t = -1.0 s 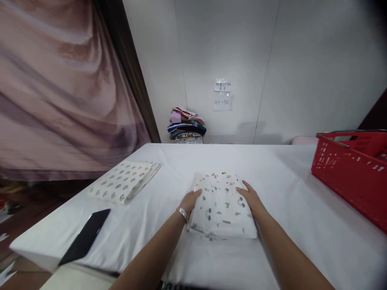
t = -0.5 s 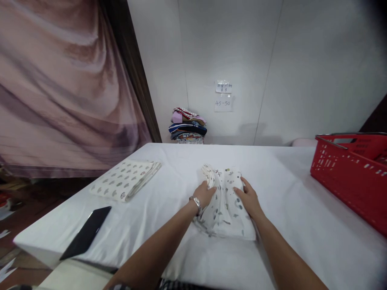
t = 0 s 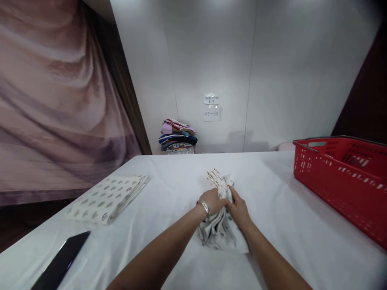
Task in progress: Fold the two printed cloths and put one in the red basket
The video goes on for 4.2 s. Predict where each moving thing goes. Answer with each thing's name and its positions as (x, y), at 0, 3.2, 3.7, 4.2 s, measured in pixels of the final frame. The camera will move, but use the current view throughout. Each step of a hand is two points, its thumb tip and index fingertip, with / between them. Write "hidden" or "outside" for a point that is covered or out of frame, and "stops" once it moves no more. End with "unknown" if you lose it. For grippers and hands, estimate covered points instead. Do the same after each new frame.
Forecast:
white cloth with small grey prints: (221, 211) outside hidden hidden
right hand: (227, 199)/(229, 186) outside (350, 143)/(347, 141) (242, 195)/(237, 191)

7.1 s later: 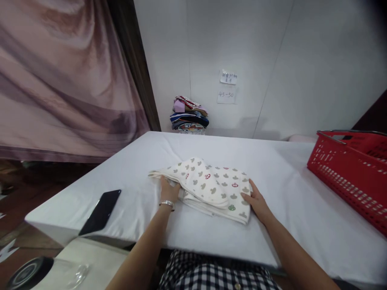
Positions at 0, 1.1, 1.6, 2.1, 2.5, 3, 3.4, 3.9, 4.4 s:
cream mushroom-print cloth: (209, 187) (238, 180) (228, 179) (227, 180) (228, 181) (224, 181) (224, 182) (232, 182) (230, 184)
left hand: (180, 184)/(165, 172) (184, 146)/(183, 145) (186, 168)/(183, 168) (183, 167)/(181, 164) (189, 163)/(187, 161) (253, 231)/(258, 223) (255, 232)/(257, 221) (237, 197)/(232, 192) (240, 199)/(238, 206)

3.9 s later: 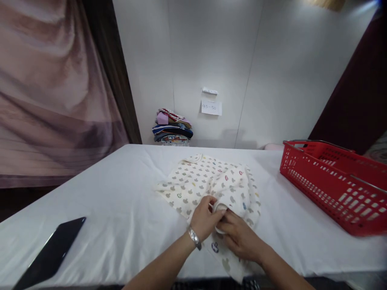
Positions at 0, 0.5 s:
left hand: (222, 209)/(218, 203) (224, 210)/(223, 217)
right hand: (226, 234)/(216, 233) (229, 210)/(224, 209)

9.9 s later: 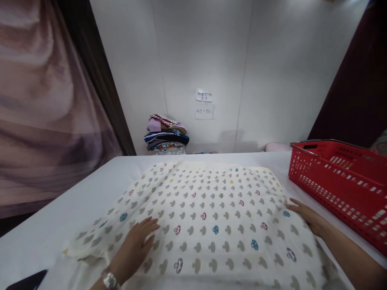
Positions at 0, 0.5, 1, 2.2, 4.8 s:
cream mushroom-print cloth: (206, 217) (175, 218) (170, 223) (166, 216) (200, 222)
left hand: (152, 236)/(160, 227) (182, 207)/(187, 207) (182, 198)/(174, 199) (170, 198)/(170, 194) (191, 201)/(194, 204)
right hand: (286, 199)/(288, 198) outside/(191, 283) outside/(210, 274) (185, 195)/(180, 194) (293, 179)/(293, 181)

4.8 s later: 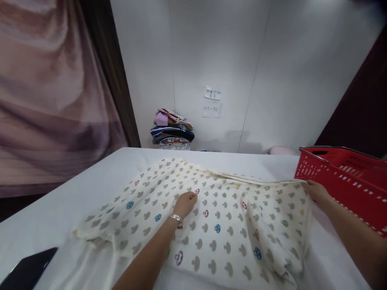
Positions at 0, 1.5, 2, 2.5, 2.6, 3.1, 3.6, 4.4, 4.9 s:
cream mushroom-print cloth: (203, 217) hidden (215, 224) (226, 215) (234, 209) (216, 243) (207, 254) (213, 242) (220, 243)

